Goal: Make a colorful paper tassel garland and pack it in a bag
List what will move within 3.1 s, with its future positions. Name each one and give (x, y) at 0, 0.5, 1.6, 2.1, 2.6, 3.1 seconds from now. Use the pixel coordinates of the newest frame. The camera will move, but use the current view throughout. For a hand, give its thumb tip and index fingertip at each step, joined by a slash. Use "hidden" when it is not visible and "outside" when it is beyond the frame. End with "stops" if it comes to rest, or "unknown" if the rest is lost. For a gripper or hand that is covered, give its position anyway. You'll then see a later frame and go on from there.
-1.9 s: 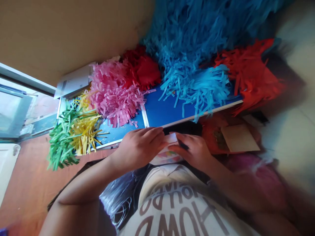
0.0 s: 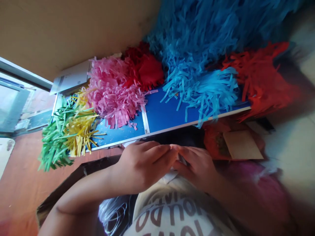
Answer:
clear packet with printed tassel garland card: (171, 170) (172, 160) hidden hidden hidden (158, 168)
brown cardboard square: (242, 145) (242, 145) (242, 145) (237, 142) (231, 146) (165, 141)
left hand: (173, 158)/(174, 153) (167, 164)/(173, 148) unknown
right hand: (171, 162)/(169, 149) (177, 159)/(175, 143) unknown

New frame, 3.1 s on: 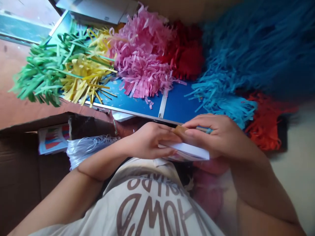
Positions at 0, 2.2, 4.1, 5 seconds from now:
clear packet with printed tassel garland card: (185, 152) (184, 156) (191, 147) (196, 154)
brown cardboard square: (181, 132) (211, 159) stops
left hand: (177, 151)/(184, 145) (181, 153)/(194, 148) unknown
right hand: (186, 132)/(182, 132) (241, 164)/(277, 173) unknown

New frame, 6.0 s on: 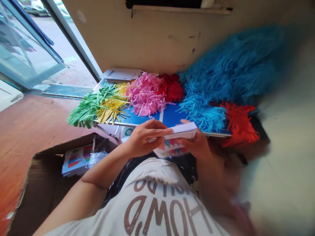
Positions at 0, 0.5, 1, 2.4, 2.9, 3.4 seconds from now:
clear packet with printed tassel garland card: (175, 140) (171, 157) (128, 137) hidden (78, 155) (78, 155)
left hand: (162, 138)/(174, 132) (169, 144)/(176, 131) (111, 147)/(113, 139) unknown
right hand: (180, 138)/(185, 126) (165, 145)/(166, 135) (139, 134)/(144, 128) unknown

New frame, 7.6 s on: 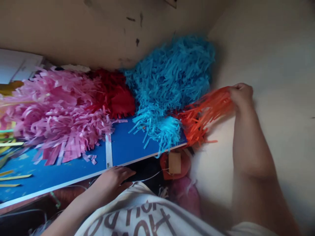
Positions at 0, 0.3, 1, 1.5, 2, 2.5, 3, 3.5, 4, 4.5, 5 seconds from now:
orange fringed tissue sheet: hidden (203, 84) (106, 150) (120, 149) (114, 145) (129, 148) (124, 150) (126, 148) (126, 147) (127, 147) (127, 145)
left hand: (130, 179)/(136, 173) (126, 160)/(132, 154) (78, 150)/(80, 145) (114, 155)/(122, 144) (106, 152)/(114, 140) (125, 158)/(127, 148) (114, 155)/(116, 153) (117, 148)/(114, 151) (115, 147)/(113, 152) (117, 146)/(120, 145) (122, 155)/(121, 153)

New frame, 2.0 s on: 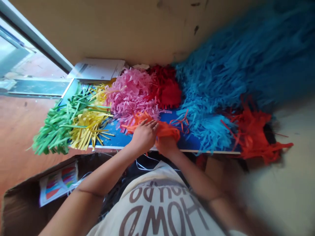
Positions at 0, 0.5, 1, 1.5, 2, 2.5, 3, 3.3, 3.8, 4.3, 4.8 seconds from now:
orange fringed tissue sheet: (160, 129) (170, 135) (167, 136) (168, 135) (168, 134) (169, 134) (169, 132) (168, 132) stops
left hand: (154, 133)/(160, 125) (166, 143)/(168, 135) (158, 137)/(159, 136) (161, 132)/(158, 135) (160, 131)/(158, 135) (162, 131)/(163, 130) (164, 140)/(164, 137) (162, 134)/(162, 136) (158, 133)/(158, 134) (159, 131)/(156, 134) (158, 131)/(157, 132)
right hand: (153, 139)/(149, 131) (183, 153)/(179, 147) (175, 136)/(174, 137) (174, 131)/(177, 134) (173, 128)/(177, 132) (174, 128)/(179, 130) (174, 136)/(173, 139) (172, 135)/(171, 134) (175, 132)/(177, 135) (175, 129)/(180, 134) (173, 127)/(180, 131)

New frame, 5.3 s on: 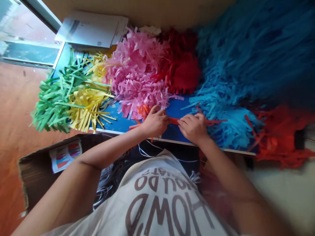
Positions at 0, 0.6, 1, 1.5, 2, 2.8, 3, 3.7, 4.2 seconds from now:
orange fringed tissue sheet: (173, 121) (173, 121) (174, 124) (174, 126) (174, 126) (174, 123) (173, 122) (174, 128) (176, 127)
left hand: (167, 123)/(168, 123) (169, 122)/(167, 124) (167, 125)/(166, 128) (164, 125)/(161, 125) (163, 123)/(158, 124) (171, 126)/(167, 126) (170, 123)/(168, 124) (165, 126)/(162, 126) (166, 126)/(167, 126)
right hand: (180, 124)/(179, 124) (178, 123)/(177, 123) (180, 128)/(178, 127) (186, 126)/(187, 128) (187, 125)/(189, 128) (177, 123)/(178, 126) (175, 122)/(176, 123) (185, 127)/(186, 129) (185, 127)/(187, 127)

